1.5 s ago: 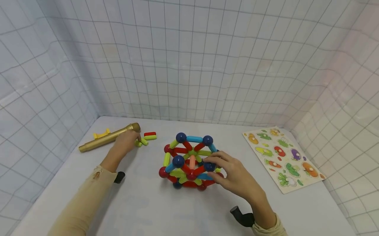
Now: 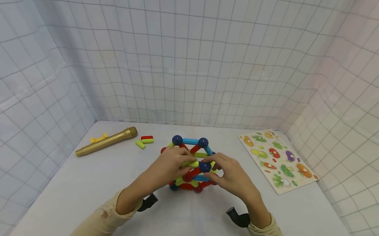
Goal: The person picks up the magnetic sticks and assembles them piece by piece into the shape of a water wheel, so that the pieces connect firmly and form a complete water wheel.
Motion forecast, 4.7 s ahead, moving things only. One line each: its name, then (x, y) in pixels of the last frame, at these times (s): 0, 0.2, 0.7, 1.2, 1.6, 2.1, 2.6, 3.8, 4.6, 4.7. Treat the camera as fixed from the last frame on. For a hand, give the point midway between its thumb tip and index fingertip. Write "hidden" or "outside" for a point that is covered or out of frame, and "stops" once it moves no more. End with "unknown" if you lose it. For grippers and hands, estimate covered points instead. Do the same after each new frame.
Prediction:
lime green magnetic stick: (140, 144) (140, 144) (140, 144) (140, 144) (140, 144) (144, 146) (143, 145) (214, 168) (213, 173) (213, 173)
left hand: (188, 166) (188, 167) (187, 168) (180, 157) (138, 135) (139, 146) (138, 148) (211, 169) (207, 175) (206, 176)
right hand: (197, 169) (197, 169) (206, 173) (207, 180) (206, 180) (207, 180) (206, 180) (207, 175) stops

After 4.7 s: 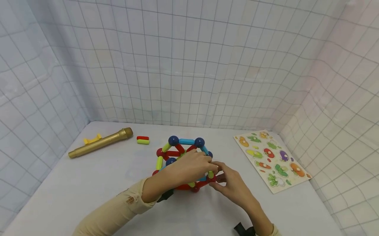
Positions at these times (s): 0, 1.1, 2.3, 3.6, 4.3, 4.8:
lime green magnetic stick: (143, 142) (143, 142) (146, 143) (168, 151) (175, 154) (175, 154)
left hand: (204, 177) (202, 174) (139, 143) (160, 151) (168, 151) (147, 137)

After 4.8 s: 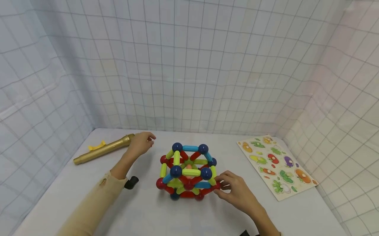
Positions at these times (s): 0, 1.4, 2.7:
red magnetic stick: hidden (196, 146) (205, 160)
left hand: (150, 143) (192, 142) (164, 139)
right hand: (207, 187) (207, 187) (211, 166)

